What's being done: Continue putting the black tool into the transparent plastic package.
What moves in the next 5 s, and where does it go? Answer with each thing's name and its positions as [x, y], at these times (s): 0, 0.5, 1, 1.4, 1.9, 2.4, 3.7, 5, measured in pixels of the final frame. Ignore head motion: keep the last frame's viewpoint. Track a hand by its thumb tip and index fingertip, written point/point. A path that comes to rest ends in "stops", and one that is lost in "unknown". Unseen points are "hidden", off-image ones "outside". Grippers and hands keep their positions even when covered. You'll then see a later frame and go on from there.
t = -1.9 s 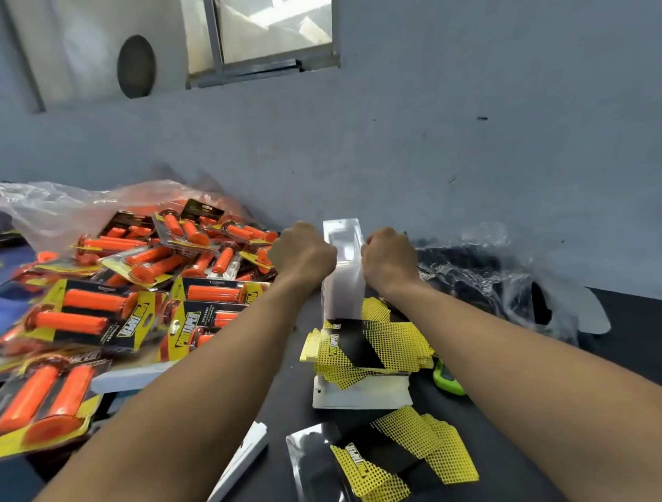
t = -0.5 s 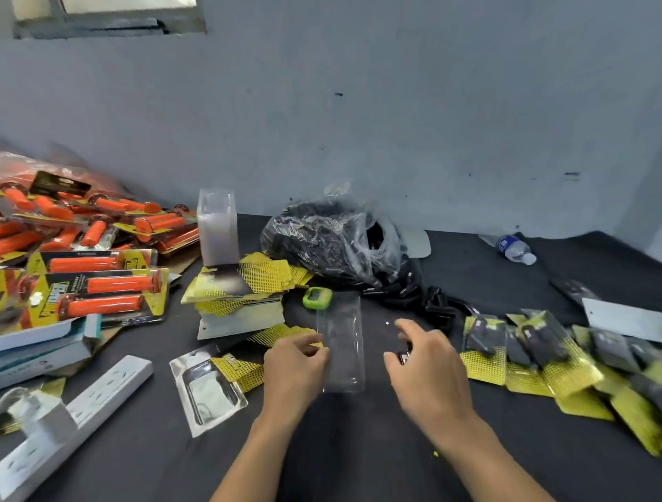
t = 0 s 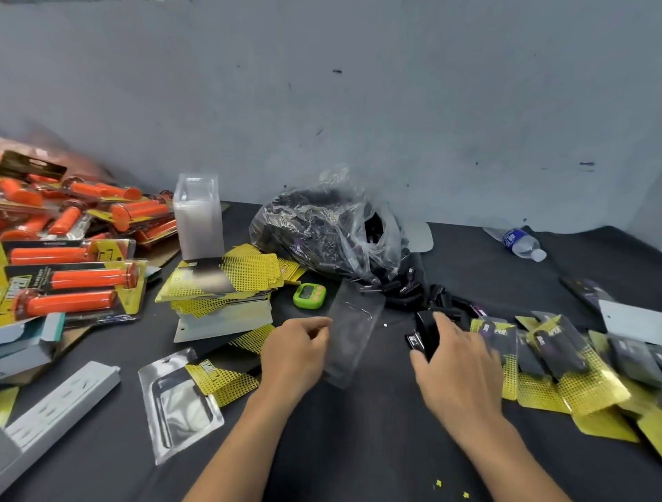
clear plastic blister shell: [352, 333] [355, 311] [338, 328] [339, 335] [358, 358] [381, 376] [369, 344] [371, 373]
black angled tool with purple label: hidden hidden hidden [375, 295] [373, 336] [378, 346] [368, 344] [377, 345]
black stapler: [425, 336] [430, 353] stops
left hand: [323, 324]/[334, 319] [335, 324]/[320, 288] [322, 311]/[326, 296] [330, 339]/[334, 298] [339, 342]/[340, 310] [350, 340]/[356, 325] [355, 342]/[358, 334] [355, 331]/[361, 328]
right hand: [412, 345]/[439, 301] [390, 334]/[385, 329] [378, 300]/[379, 310] [402, 303]/[398, 297] [385, 329]/[384, 308] [382, 362]/[383, 346] [368, 358]/[385, 349] [369, 349]/[393, 359]

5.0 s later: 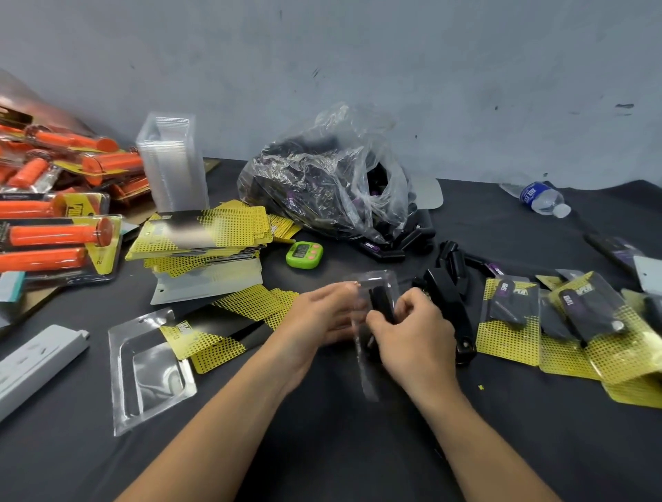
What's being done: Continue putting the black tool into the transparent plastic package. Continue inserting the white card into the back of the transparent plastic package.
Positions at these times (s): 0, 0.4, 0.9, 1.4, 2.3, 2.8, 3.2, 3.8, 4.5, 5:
clear plastic blister shell: [372, 331] [359, 352] [354, 345] [290, 339] [290, 339] [381, 346] [344, 326] [341, 317] [335, 333] [329, 309]
black angled tool with purple label: [381, 305] [360, 332] [362, 326] [361, 336] [360, 359] [368, 346] [338, 322] [340, 312] [343, 319] [329, 299]
yellow-black card with white back: [222, 321] [222, 321] [222, 321] [203, 332] [359, 296] [440, 287] [415, 301] [372, 362] [391, 342] [365, 357]
left hand: [354, 290]/[361, 287] [337, 294]/[341, 294] [318, 285]/[325, 287] [233, 247]/[225, 231] [325, 273]/[340, 270] [364, 307]/[361, 282] [314, 306]/[291, 260] [323, 307]/[315, 330] [339, 344]/[325, 362] [321, 332]/[323, 347]
right hand: [371, 311]/[399, 321] [355, 330]/[390, 335] [353, 322]/[376, 311] [259, 326]/[245, 299] [352, 326]/[373, 293] [460, 270]/[414, 270] [423, 323]/[406, 293] [365, 391]/[369, 351] [373, 353]/[387, 326] [356, 385]/[362, 350]

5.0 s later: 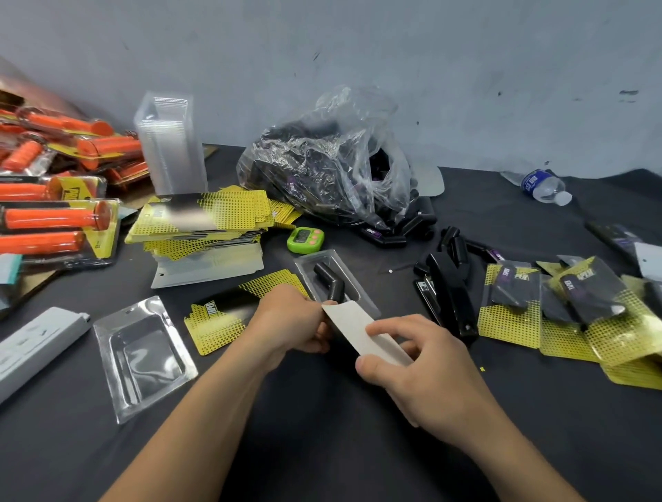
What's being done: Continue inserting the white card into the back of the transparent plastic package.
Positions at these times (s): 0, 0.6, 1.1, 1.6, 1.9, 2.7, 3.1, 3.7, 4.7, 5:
clear plastic blister shell: [334, 288] [337, 282] [332, 284] [336, 283] [335, 280] [328, 283] [319, 276] [333, 279] [362, 280] [368, 272]
black angled tool with purple label: [331, 283] [338, 280] [331, 279] [332, 277] [329, 278] [324, 278] [317, 276] [330, 276] [355, 271] [363, 260]
yellow-black card with white back: [367, 340] [366, 335] [374, 334] [372, 339] [372, 338] [373, 334] [368, 329] [373, 324] [383, 349] [376, 346]
left hand: [323, 316]/[325, 330] [326, 293]/[314, 327] [320, 302]/[322, 327] [325, 309]/[328, 330] [324, 309]/[321, 334] [323, 311]/[312, 329] [320, 303]/[307, 321] [325, 297]/[326, 312] [342, 315]/[344, 322] [349, 304]/[351, 305]
right hand: [360, 365]/[365, 332] [357, 360]/[367, 334] [363, 357]/[374, 322] [363, 362]/[377, 331] [364, 362]/[378, 330] [360, 365]/[371, 332] [361, 363]/[365, 329] [364, 353]/[368, 321] [396, 351]/[389, 306] [385, 345]/[381, 346]

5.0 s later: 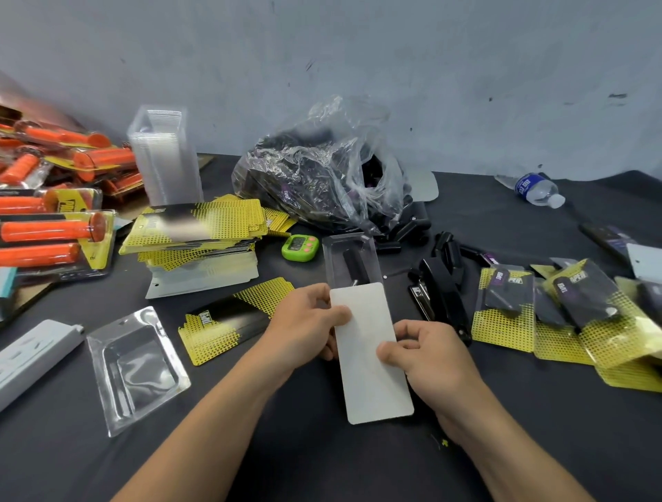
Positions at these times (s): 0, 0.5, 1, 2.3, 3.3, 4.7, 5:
clear plastic blister shell: [355, 279] [369, 284] [363, 295] [365, 314] [343, 288] [339, 282] [335, 287]
black angled tool with purple label: [356, 267] [374, 267] [364, 261] hidden [339, 277] [330, 272] [327, 276]
yellow-black card with white back: [370, 353] [375, 349] [369, 329] [367, 316] [347, 299] [343, 293] [338, 295]
black stapler: [440, 297] [440, 297] [440, 297] [440, 297] [440, 297] [440, 297] [429, 286]
left hand: [343, 311]/[345, 312] [352, 300]/[354, 325] [344, 295]/[340, 311] [324, 283]/[323, 286] [345, 311]/[353, 288] [346, 293]/[351, 290] [342, 292]/[343, 284]
right hand: [380, 351]/[375, 353] [380, 340]/[372, 336] [375, 326]/[368, 344] [391, 318]/[393, 334] [381, 316]/[385, 308] [406, 310]/[399, 304] [422, 298]/[445, 284]

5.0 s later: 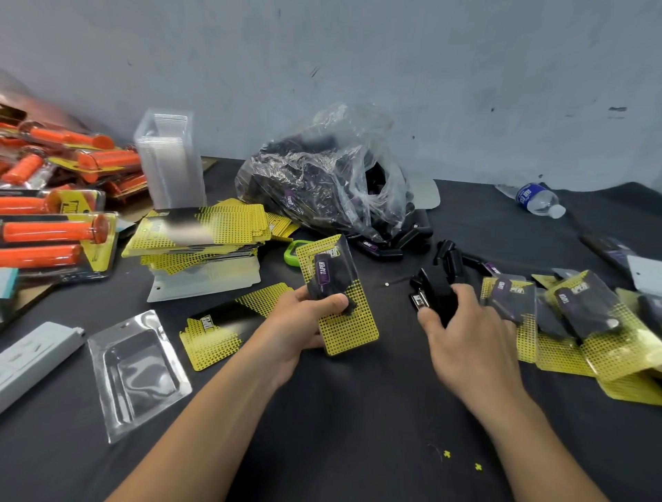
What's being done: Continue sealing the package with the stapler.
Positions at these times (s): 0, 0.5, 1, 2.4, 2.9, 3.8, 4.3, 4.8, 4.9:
clear plastic blister shell: [337, 294] [316, 277] [309, 265] [342, 254] [345, 254] [347, 253] [348, 261] [326, 271] [334, 274]
black angled tool with purple label: [330, 283] [308, 268] [298, 258] [332, 252] [335, 252] [337, 253] [341, 261] [315, 255] [323, 258]
yellow-black card with white back: [340, 302] [320, 285] [313, 272] [346, 262] [349, 262] [351, 261] [351, 267] [329, 278] [336, 281]
black stapler: [434, 296] [390, 326] [403, 342] [373, 338] [371, 335] [377, 351] [387, 355] [401, 348] [399, 348]
left hand: [344, 299]/[346, 291] [316, 282]/[323, 270] [306, 270]/[315, 256] [342, 276]/[351, 253] [350, 273]/[358, 251] [351, 271]/[361, 254] [357, 275]/[360, 264] [324, 269]/[330, 265] [335, 272]/[339, 268]
right hand: [425, 307]/[447, 293] [367, 349]/[402, 280] [401, 336]/[386, 318] [352, 359]/[357, 323] [352, 355]/[356, 321] [354, 345]/[354, 322] [358, 337]/[356, 331] [391, 309]/[399, 296] [391, 305]/[399, 287]

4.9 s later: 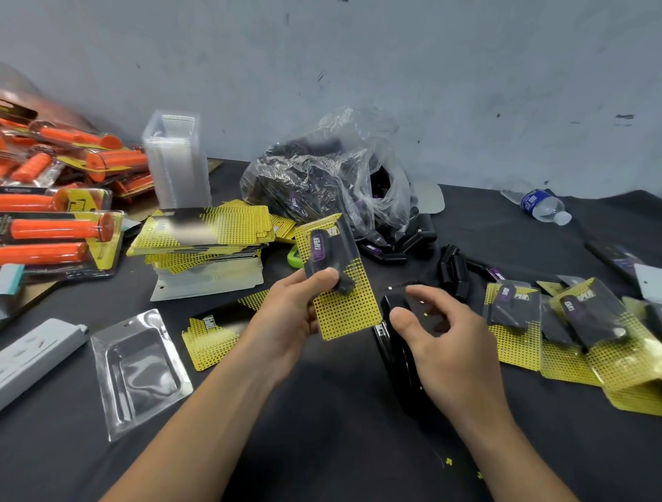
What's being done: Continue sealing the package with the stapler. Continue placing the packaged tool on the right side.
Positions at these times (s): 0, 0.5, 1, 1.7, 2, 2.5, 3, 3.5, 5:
clear plastic blister shell: [337, 276] [379, 268] [383, 277] [366, 287] [362, 289] [389, 271] [570, 317] [519, 300] hidden
black angled tool with purple label: [327, 260] [373, 257] [378, 269] [360, 284] [355, 280] [379, 257] [569, 298] [510, 291] hidden
yellow-black card with white back: [339, 284] [379, 275] [382, 283] [365, 292] [362, 295] [388, 278] [568, 330] [515, 313] hidden
black stapler: [401, 352] [406, 365] stops
bunch of yellow packaged tools: [563, 330] [563, 330] [563, 330] [563, 330] [563, 330] [563, 330] [563, 330] [556, 317] outside
left hand: [338, 275]/[342, 271] [370, 320]/[374, 317] [366, 324]/[366, 326] [378, 329]/[379, 297] [372, 327]/[375, 295] [404, 283]/[404, 268] [565, 331]/[553, 302] [508, 347]/[515, 302] [495, 307]/[524, 303]
right hand: [394, 309]/[402, 291] [393, 307]/[386, 313] [389, 312]/[384, 305] [384, 324]/[375, 316] [380, 316]/[377, 323] [405, 307]/[406, 282] [615, 334]/[618, 343] [515, 350]/[520, 292] [507, 321]/[494, 294]

